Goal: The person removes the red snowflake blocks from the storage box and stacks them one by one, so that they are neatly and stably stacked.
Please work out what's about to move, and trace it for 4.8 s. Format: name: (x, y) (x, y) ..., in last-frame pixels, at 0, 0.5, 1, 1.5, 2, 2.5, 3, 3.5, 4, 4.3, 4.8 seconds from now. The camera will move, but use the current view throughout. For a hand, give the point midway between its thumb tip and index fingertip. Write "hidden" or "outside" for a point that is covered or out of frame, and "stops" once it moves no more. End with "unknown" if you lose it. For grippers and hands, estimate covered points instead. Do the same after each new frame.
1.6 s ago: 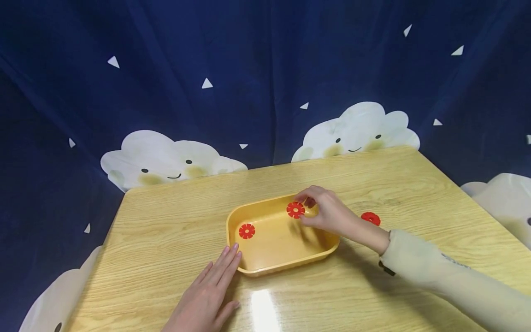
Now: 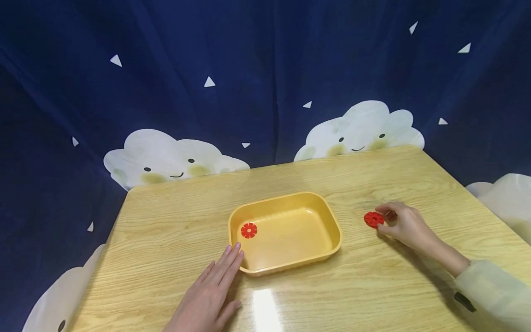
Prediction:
red snowflake block: (249, 231) (249, 231) (249, 231) (249, 231) (249, 231) (249, 231) (250, 231) (252, 233) (265, 226) (291, 216) (349, 204)
right hand: (380, 219) (378, 216) (343, 208) (287, 213) (259, 227) (252, 230) (253, 230) (254, 233) (268, 226) (296, 217) (354, 206)

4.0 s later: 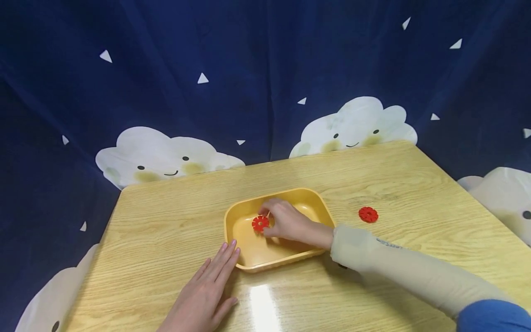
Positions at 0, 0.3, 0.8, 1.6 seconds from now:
red snowflake block: (261, 223) (286, 213) (344, 200) (368, 213)
right hand: (264, 223) (291, 213) (349, 201) (374, 213)

